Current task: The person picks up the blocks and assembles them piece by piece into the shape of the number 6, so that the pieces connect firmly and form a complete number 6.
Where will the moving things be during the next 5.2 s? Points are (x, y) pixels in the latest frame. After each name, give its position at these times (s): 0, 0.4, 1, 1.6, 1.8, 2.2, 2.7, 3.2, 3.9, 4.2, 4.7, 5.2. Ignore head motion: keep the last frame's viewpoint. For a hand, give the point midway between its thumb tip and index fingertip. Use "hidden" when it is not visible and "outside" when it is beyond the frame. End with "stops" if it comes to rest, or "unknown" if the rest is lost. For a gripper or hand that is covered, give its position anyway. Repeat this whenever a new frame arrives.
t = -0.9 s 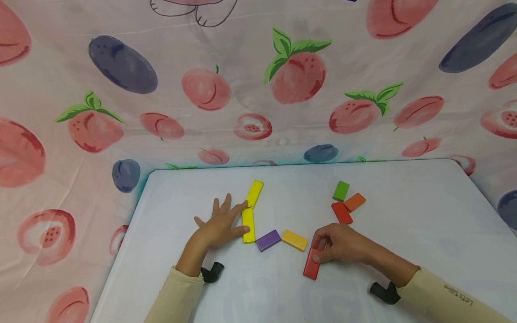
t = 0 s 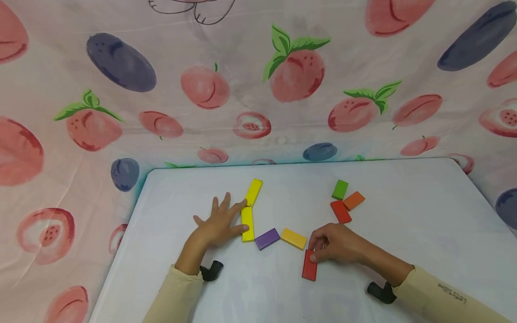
right hand: (311, 256) (312, 256) (312, 255) (313, 255) (313, 256) (313, 256) (313, 255) (313, 256) (316, 238) (327, 220) (345, 204) (357, 198)

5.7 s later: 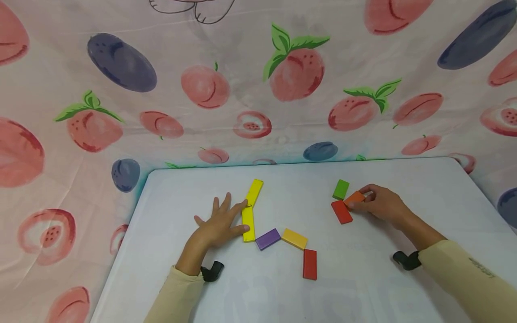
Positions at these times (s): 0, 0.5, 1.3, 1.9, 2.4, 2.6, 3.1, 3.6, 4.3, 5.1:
orange block: (354, 200) (354, 200) (362, 201) (361, 197) (334, 218) (327, 224) (307, 249) (297, 264) (290, 278) (291, 285)
right hand: (354, 200) (354, 200) (358, 203) (358, 195) (331, 217) (324, 225) (309, 250) (301, 265) (293, 282) (296, 288)

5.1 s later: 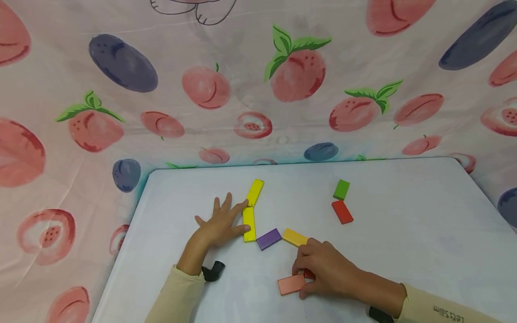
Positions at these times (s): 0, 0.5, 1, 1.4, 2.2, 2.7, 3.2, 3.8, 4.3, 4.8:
right hand: (297, 288) (300, 284) (302, 283) (301, 286) (301, 287) (301, 285) (301, 283) (308, 275) (303, 284) (303, 275)

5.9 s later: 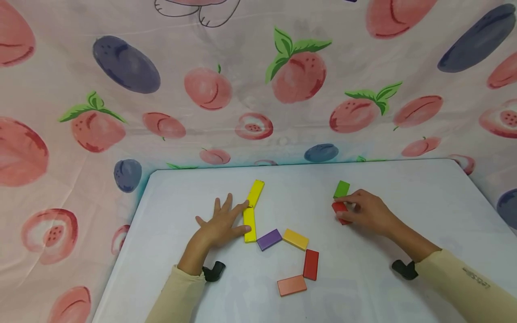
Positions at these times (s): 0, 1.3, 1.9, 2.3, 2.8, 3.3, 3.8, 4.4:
red block: (341, 213) (333, 222) (314, 230) (302, 236) (284, 249) (271, 258) (265, 268) (264, 273)
right hand: (338, 209) (328, 217) (311, 222) (300, 229) (280, 242) (267, 251) (264, 262) (262, 268)

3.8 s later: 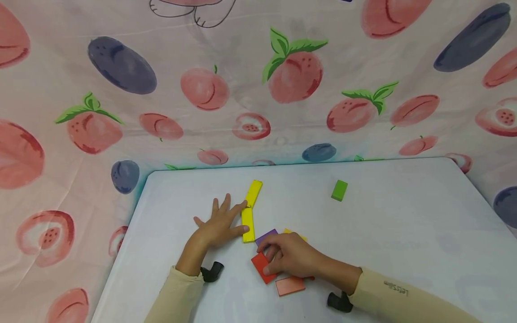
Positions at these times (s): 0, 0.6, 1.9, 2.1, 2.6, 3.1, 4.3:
red block: (263, 268) (262, 273) (262, 279) stops
right hand: (262, 262) (260, 268) (259, 273) (258, 272) (259, 272) (260, 273) (288, 215)

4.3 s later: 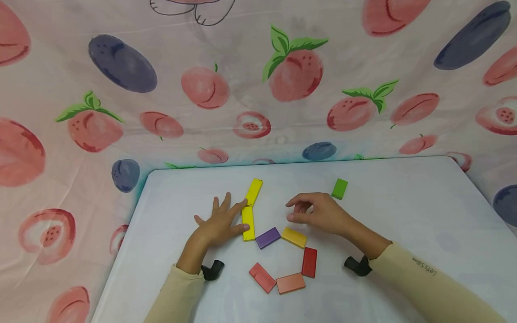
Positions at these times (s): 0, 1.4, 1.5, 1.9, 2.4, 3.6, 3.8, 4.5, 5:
green block: (339, 188) (340, 189) (340, 189) (339, 189) (338, 191) (278, 233) (269, 237) (250, 250) (249, 253)
right hand: (288, 214) (340, 184) (340, 185) (340, 187) (337, 188) (276, 226) (267, 231) (249, 244) (248, 248)

